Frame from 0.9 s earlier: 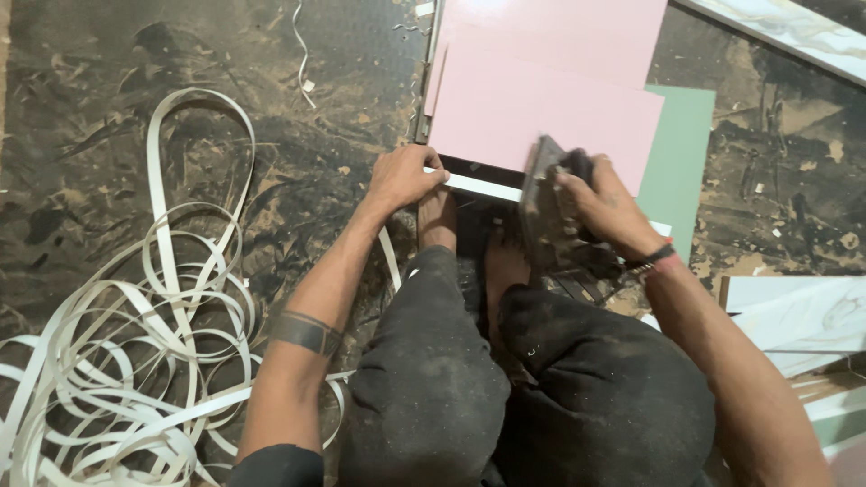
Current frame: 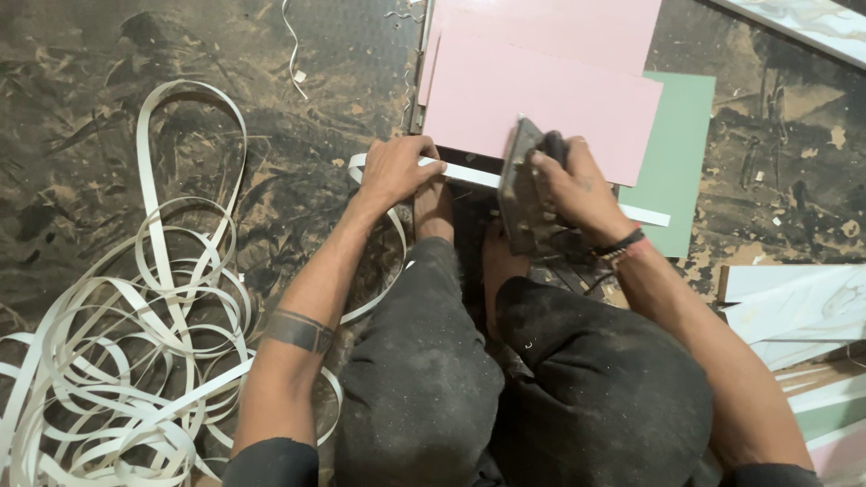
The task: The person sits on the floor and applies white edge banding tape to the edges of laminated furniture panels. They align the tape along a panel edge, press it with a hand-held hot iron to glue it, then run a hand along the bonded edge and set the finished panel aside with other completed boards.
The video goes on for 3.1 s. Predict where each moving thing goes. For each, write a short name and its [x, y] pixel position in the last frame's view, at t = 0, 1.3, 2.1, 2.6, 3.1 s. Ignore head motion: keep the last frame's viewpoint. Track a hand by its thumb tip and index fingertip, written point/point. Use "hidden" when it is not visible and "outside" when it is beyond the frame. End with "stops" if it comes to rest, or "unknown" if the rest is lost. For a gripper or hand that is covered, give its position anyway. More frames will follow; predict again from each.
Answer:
metal clothes iron with black handle: [530, 189] [482, 176] [528, 188] [699, 244] [679, 348]
white edge banding tape: [463, 173] [444, 174] [470, 176] [471, 177] [462, 179]
left hand: [444, 167]/[432, 161] [450, 170]/[455, 158] [449, 180]/[453, 159] [441, 181]/[448, 164] [438, 174]/[445, 165]
right hand: [538, 156]/[551, 155] [481, 143]/[500, 143] [533, 161]/[548, 164] [728, 221]/[726, 231] [693, 316]/[697, 313]

